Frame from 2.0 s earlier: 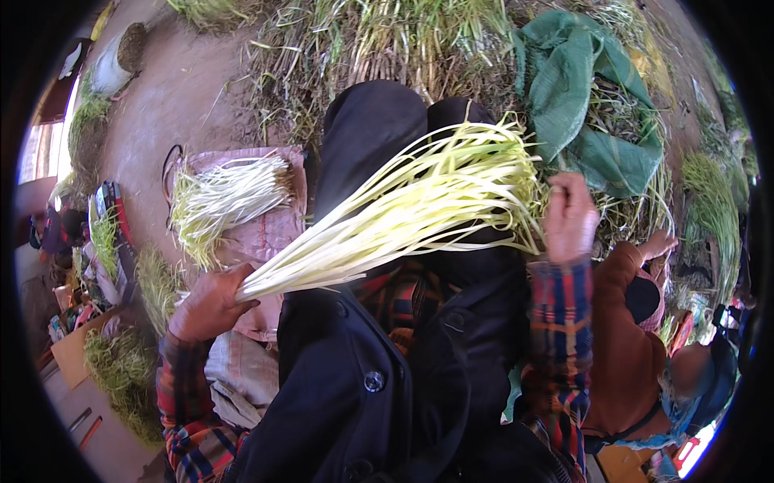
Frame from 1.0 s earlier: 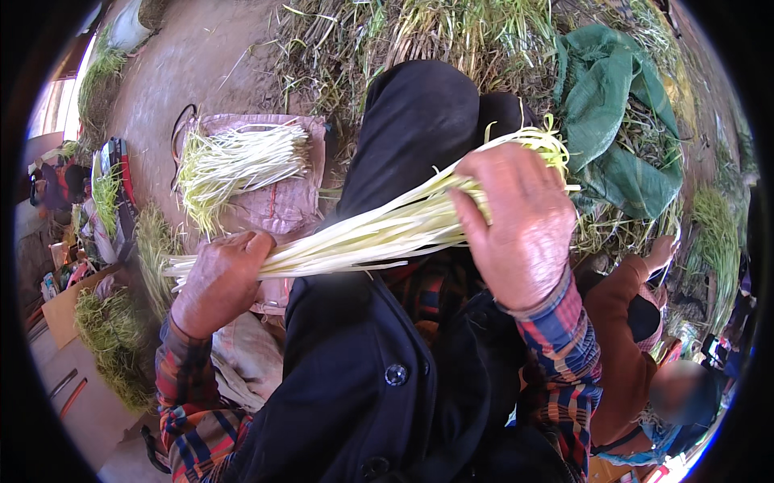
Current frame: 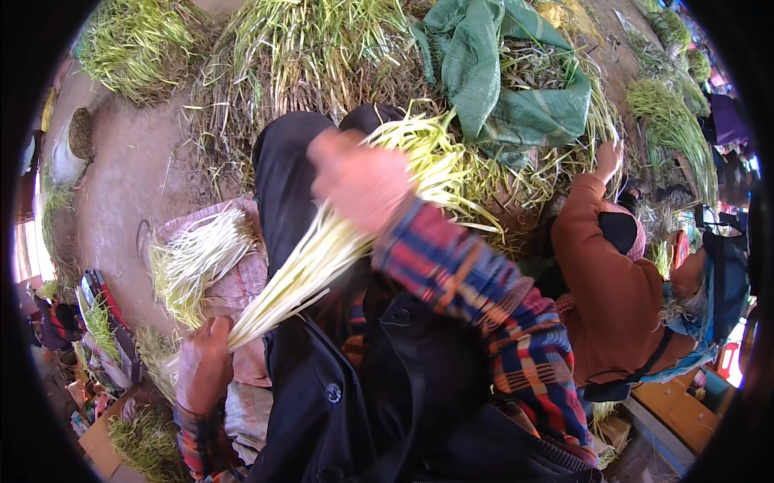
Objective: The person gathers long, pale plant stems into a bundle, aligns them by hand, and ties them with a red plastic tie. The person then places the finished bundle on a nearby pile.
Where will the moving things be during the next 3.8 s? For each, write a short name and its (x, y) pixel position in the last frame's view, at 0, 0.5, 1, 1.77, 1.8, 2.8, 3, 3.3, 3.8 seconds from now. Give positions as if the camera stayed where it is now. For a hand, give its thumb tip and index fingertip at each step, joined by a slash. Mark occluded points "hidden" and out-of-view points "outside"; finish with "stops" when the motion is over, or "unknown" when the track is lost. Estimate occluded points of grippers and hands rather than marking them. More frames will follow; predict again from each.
bundle of long pale yellow-white stems: (342, 229) (326, 224) (331, 223) (334, 235) (333, 237) (344, 252) (339, 260) (333, 264) (321, 274)
left hand: (222, 342)/(225, 330) (217, 347)/(213, 328) (220, 352)/(215, 337) (253, 382)/(263, 341) (255, 382)/(265, 343) (283, 387)/(297, 357) (286, 386)/(298, 355) (292, 386)/(296, 367) (292, 390)/(304, 356)
right hand: (331, 180)/(338, 168) (518, 105)/(526, 94) (426, 121)/(419, 112) (403, 238)/(387, 197) (401, 248)/(389, 213) (377, 285)/(385, 277) (379, 232)/(376, 225) (365, 222)/(352, 204) (334, 253)/(321, 244)

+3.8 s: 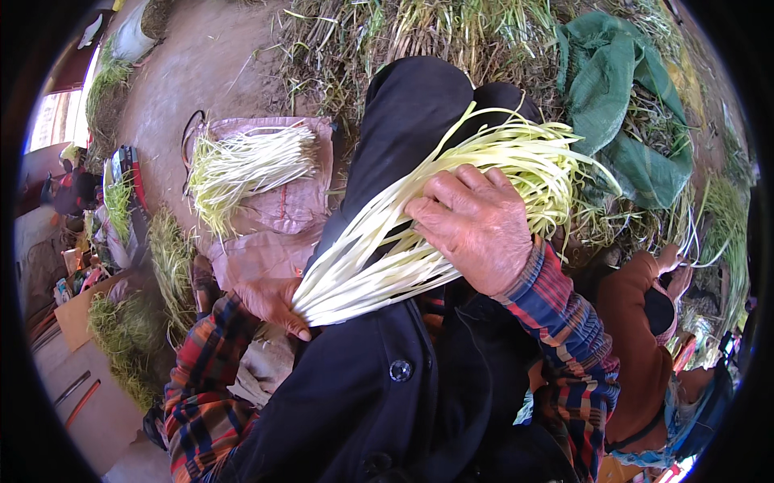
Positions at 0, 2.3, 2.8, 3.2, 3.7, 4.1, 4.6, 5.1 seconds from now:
bundle of long pale yellow-white stems: (399, 235) outside (539, 81) (486, 130) (415, 166) (394, 175) (369, 196) (393, 215)

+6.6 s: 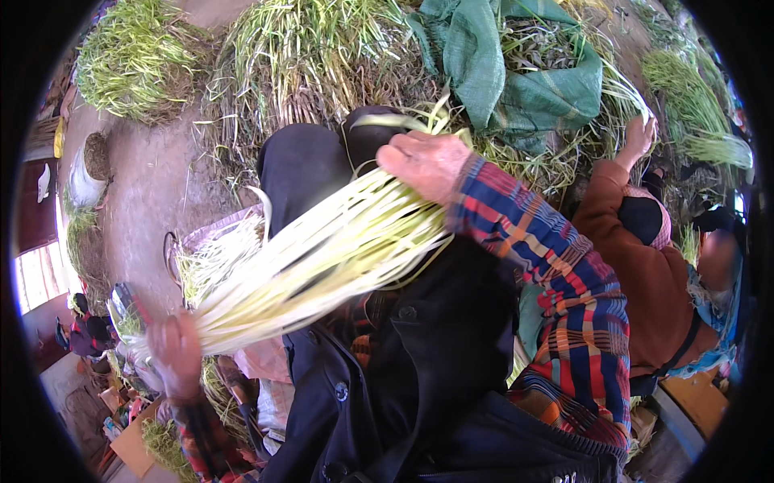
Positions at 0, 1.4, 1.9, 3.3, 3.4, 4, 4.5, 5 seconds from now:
bundle of long pale yellow-white stems: (321, 254) (318, 219) (315, 226) (319, 223) (317, 221) (325, 220) (309, 230) (322, 233)
left hand: (184, 319)/(180, 305) (200, 326)/(200, 307) (169, 310)/(165, 292) (172, 310)/(164, 294) (170, 309)/(161, 292) (175, 304)/(170, 289) (165, 297)/(162, 282) (166, 288)/(163, 272)
right hand: (391, 174)/(388, 166) (427, 148)/(425, 143) (538, 168)/(537, 157) (520, 195)/(510, 162) (502, 207)/(494, 159) (448, 191)/(445, 179) (465, 195)/(484, 130) (426, 157)/(425, 144)

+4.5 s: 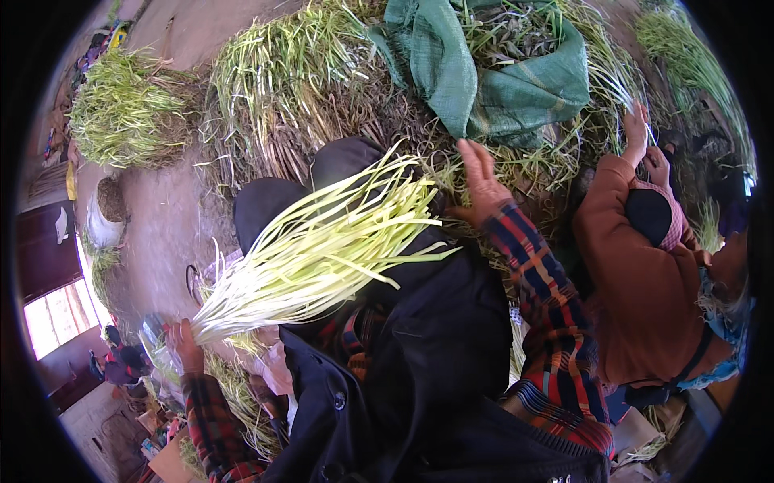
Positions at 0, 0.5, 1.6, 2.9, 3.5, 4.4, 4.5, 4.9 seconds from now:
bundle of long pale yellow-white stems: (314, 256) (315, 267) (328, 249) (332, 250) (326, 255) (339, 259) (338, 255) (328, 249)
left hand: (188, 332)/(183, 319) (187, 324)/(183, 311) (208, 331)/(204, 318) (235, 345)/(232, 327) (236, 343)/(231, 333) (246, 344)/(232, 334) (244, 342)/(230, 333) (238, 348)/(226, 337)
right hand: (454, 210)/(463, 141) (401, 182)/(399, 169) (439, 179)/(422, 148) (484, 221)/(489, 207) (411, 272)/(409, 249) (521, 261)/(517, 249) (535, 256)/(534, 243) (378, 305)/(344, 288)

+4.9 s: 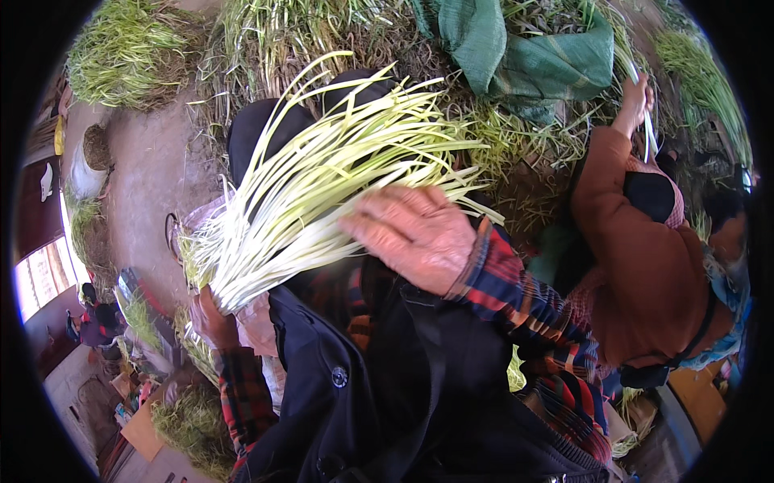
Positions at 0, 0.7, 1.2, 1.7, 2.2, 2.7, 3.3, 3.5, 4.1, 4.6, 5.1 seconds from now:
bundle of long pale yellow-white stems: (324, 193) (310, 212) (308, 216) (323, 218) (309, 222) (303, 223) (321, 211) (321, 208) (336, 209) (328, 208) (324, 210)
right hand: (390, 244)/(357, 217) (392, 168)/(389, 156) (400, 218)/(384, 204) (443, 140)/(431, 136) (383, 186)/(370, 164) (356, 197)/(348, 185) (362, 200)/(353, 189) (355, 217)/(342, 205) (555, 132)/(548, 105) (438, 126)/(433, 110) (428, 131)/(428, 126)

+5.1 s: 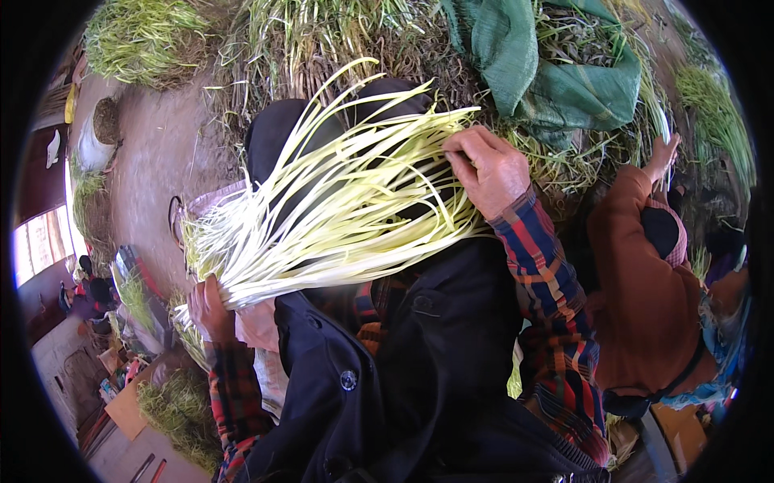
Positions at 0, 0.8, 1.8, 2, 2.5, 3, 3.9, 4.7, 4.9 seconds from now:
bundle of long pale yellow-white stems: (341, 217) (323, 237) (314, 250) (311, 249) (306, 254) (306, 253) (315, 249) (328, 230) (325, 231)
right hand: (454, 152)/(456, 146) (392, 232)/(363, 203) (396, 242)/(385, 226) (373, 223)/(371, 213) (387, 229)/(375, 222) (363, 226)/(350, 213) (353, 247)/(332, 236) (342, 266)/(341, 255) (354, 235)/(352, 230)

